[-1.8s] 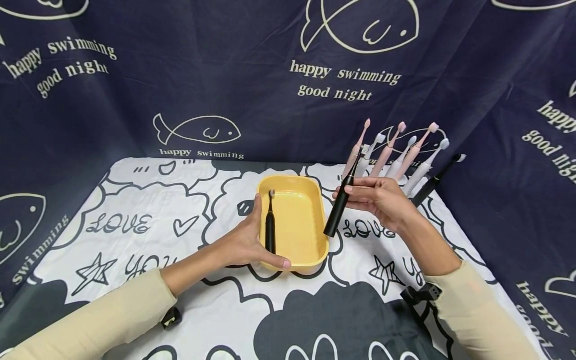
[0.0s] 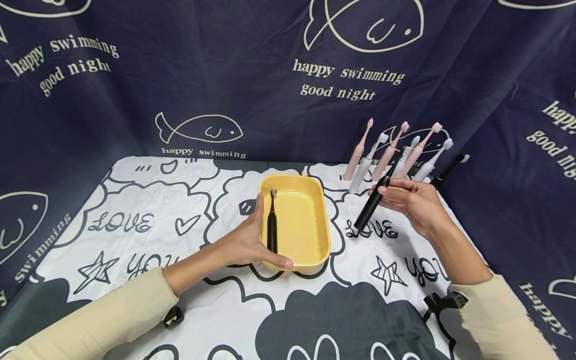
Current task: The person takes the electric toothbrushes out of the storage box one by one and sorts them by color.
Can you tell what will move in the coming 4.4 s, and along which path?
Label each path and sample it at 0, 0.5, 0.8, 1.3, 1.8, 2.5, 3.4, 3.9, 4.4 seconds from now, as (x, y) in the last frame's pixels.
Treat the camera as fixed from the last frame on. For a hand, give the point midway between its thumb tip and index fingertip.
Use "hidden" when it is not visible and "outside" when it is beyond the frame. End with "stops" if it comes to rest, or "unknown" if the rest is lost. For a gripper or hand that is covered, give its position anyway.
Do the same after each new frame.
black electric toothbrush: (378, 191) (387, 189) (391, 187) (395, 185) (401, 184) stops
right hand: (386, 186) (394, 184) (399, 184) (405, 184) (407, 182) (412, 180) (410, 183) (411, 189) (410, 196)

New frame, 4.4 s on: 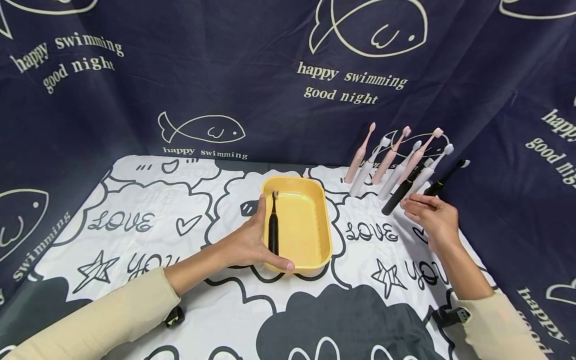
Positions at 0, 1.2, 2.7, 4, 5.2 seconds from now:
right hand: (411, 200) (376, 198) (343, 193) (325, 194) (301, 200)

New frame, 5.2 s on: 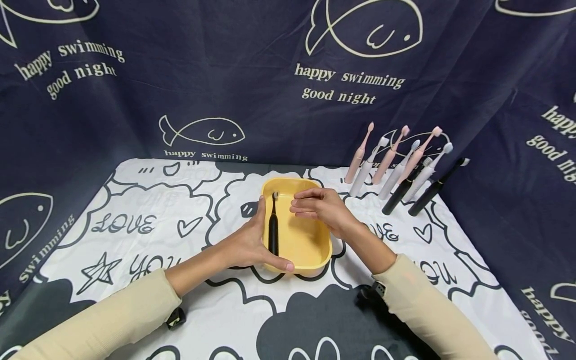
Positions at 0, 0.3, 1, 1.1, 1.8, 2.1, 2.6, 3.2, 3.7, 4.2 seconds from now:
right hand: (300, 201) (294, 204) (286, 210) (285, 210) (283, 214) (283, 215) (283, 218) (279, 223) (277, 227) (277, 228)

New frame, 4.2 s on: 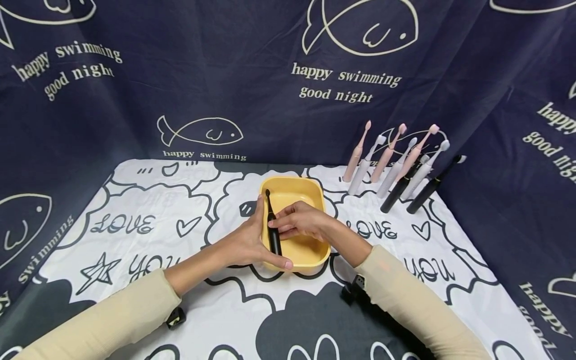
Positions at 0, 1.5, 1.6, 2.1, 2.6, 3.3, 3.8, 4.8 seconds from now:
black electric toothbrush: (273, 224) (285, 214) (287, 213) (301, 207) (314, 199) (327, 191) (336, 189) (353, 186)
right hand: (276, 226) (285, 213) (287, 212) (302, 202) (316, 193) (330, 186) (339, 183) (357, 180)

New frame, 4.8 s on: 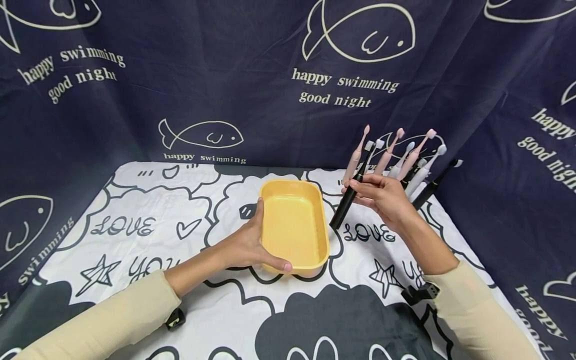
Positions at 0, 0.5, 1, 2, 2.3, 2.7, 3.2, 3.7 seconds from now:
black electric toothbrush: (352, 188) (358, 187) (365, 188) (372, 184) (372, 184) (372, 183) (374, 185) (367, 183)
right hand: (356, 183) (361, 185) (369, 187) (372, 181) (373, 181) (372, 182) (374, 183) (368, 184)

